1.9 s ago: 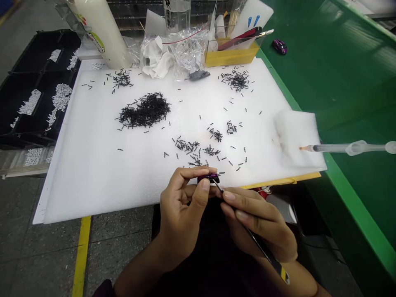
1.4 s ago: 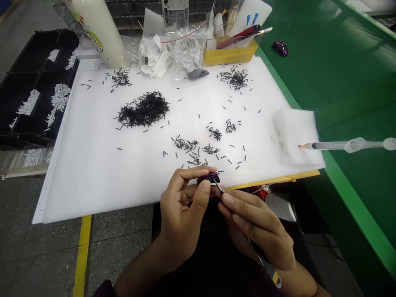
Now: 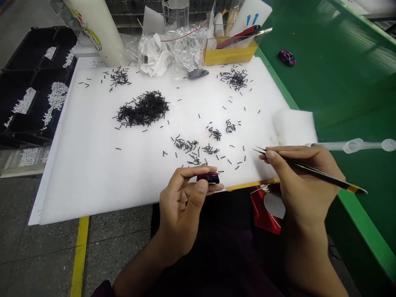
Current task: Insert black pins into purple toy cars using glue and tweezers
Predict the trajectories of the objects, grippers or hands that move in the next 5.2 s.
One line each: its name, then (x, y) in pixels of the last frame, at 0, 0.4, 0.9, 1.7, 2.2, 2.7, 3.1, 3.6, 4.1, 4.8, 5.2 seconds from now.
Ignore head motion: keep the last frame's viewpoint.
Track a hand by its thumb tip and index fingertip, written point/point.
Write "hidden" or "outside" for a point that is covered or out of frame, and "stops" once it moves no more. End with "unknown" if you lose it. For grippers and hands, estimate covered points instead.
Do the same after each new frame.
black tweezers with yellow band: (309, 170) (315, 172) (276, 133) (286, 189) (285, 252) (271, 249) (269, 248) (265, 247) (278, 247) (302, 247) (303, 256)
purple toy car: (208, 178) (210, 180) (208, 178) (212, 172) (210, 174) (218, 180) (219, 183) (218, 184) (219, 185) (219, 180) (225, 185)
left hand: (207, 176)/(211, 172) (213, 182)/(211, 173) (216, 182)/(210, 172) (227, 182)/(213, 164) (233, 185)/(207, 170) (227, 185)/(220, 173) (225, 187)/(221, 178) (221, 180)/(221, 179) (220, 182)/(222, 180) (225, 183)/(231, 172) (229, 182)/(240, 178)
right hand: (261, 152)/(278, 157) (271, 151)/(287, 159) (242, 130)/(258, 130) (248, 196)/(273, 190) (243, 215)/(251, 235) (250, 221)/(241, 233) (249, 216)/(237, 228) (240, 218)/(236, 228) unknown

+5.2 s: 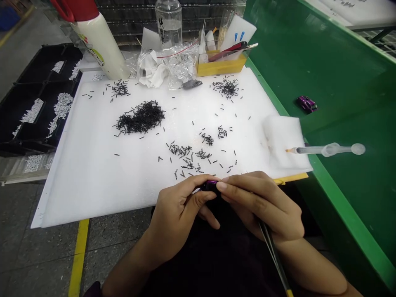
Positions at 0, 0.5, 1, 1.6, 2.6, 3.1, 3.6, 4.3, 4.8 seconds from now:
black tweezers with yellow band: (271, 247) (296, 225) (311, 234) (252, 157) (258, 148) (257, 154) (233, 233) (230, 236) (234, 238)
purple toy car: (210, 186) (211, 191) (210, 186) (197, 181) (189, 175) (191, 175) (199, 180) (197, 182) (196, 184)
left hand: (214, 184)/(224, 180) (214, 192)/(224, 182) (215, 191)/(219, 177) (199, 183)/(203, 174) (198, 178)/(193, 170) (201, 178)/(196, 169) (204, 184)/(203, 173) (199, 183)/(202, 178) (198, 182)/(202, 179)
right hand: (228, 192)/(218, 184) (222, 197)/(227, 179) (244, 186)/(236, 182) (247, 156)/(236, 146) (229, 144)/(240, 143) (231, 147)/(235, 147) (228, 227)/(215, 216) (226, 224)/(210, 221) unknown

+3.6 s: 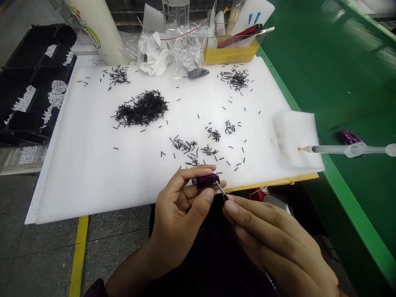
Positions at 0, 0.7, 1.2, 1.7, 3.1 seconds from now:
black tweezers with yellow band: (251, 243) (245, 245) (248, 247) (251, 250) (369, 245)
purple toy car: (208, 180) (206, 182) (205, 184) (203, 181) (275, 213)
left hand: (214, 184)/(214, 172) (209, 183)/(213, 177) (207, 182)/(212, 179) (209, 188)/(217, 174) (231, 207)/(239, 181)
right hand: (241, 233)/(233, 225) (238, 229)/(223, 228) unknown

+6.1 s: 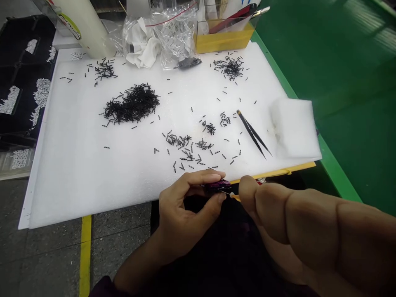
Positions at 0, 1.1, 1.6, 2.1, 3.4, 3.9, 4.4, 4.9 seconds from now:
black tweezers with yellow band: (253, 134) (253, 134) (253, 134) (253, 134) (225, 169) (248, 192) (275, 232) (262, 240)
clear glue syringe: (243, 199) (247, 201) (293, 160) (331, 127) stops
purple toy car: (217, 186) (216, 187) (214, 187) (188, 183) (171, 184) (175, 170) (189, 169) (202, 170)
left hand: (223, 192)/(222, 179) (223, 191)/(221, 180) (220, 195)/(219, 181) (188, 187)/(193, 174) (173, 185)/(172, 173) (195, 184)/(173, 160) (209, 175)/(189, 161) (218, 178)/(205, 160)
right hand: (284, 246)/(326, 267) outside/(329, 288) unknown

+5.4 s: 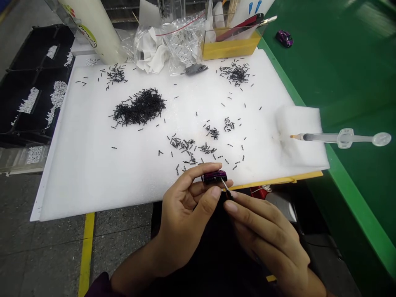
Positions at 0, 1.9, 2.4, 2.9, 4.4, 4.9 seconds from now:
black tweezers with yellow band: (249, 235) hidden (290, 176) (293, 167) (293, 173) (286, 231)
purple toy car: (214, 177) (209, 174) (208, 177) (209, 178) (205, 158) (200, 166)
left hand: (221, 184)/(222, 167) (210, 175)/(214, 168) (207, 178)/(215, 166) (219, 182)/(215, 170) (217, 170)/(208, 149) (220, 174)/(203, 159)

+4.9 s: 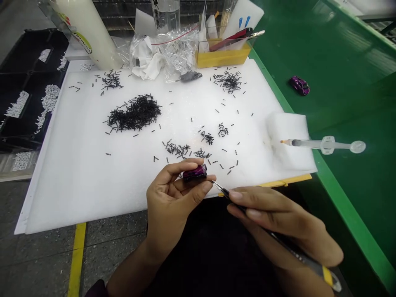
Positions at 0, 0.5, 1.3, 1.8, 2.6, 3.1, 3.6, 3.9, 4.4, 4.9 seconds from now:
black tweezers with yellow band: (275, 236) (262, 246) (256, 246) (247, 244) (255, 243) (288, 251) (314, 270) (281, 232) outside (386, 148)
purple toy car: (194, 173) (202, 179) (206, 183) (205, 184) (203, 183) (214, 187) (219, 197) (223, 209) (383, 183) hidden
left hand: (213, 180)/(197, 166) (214, 187)/(207, 170) (209, 182)/(213, 174) (209, 182)/(213, 178) (207, 184)/(214, 173) (214, 188)/(224, 180) (222, 194)/(228, 188) (222, 204)/(233, 202) (200, 183)/(209, 200) (185, 182)/(193, 205)
right hand: (230, 208)/(243, 214) (243, 223)/(226, 226) (237, 221)/(225, 223) (230, 223)/(217, 230) (219, 195)/(210, 186) (224, 194)/(219, 183) (226, 205)/(232, 185) (230, 235)/(216, 198) (373, 182)/(378, 194) (357, 142)/(359, 148)

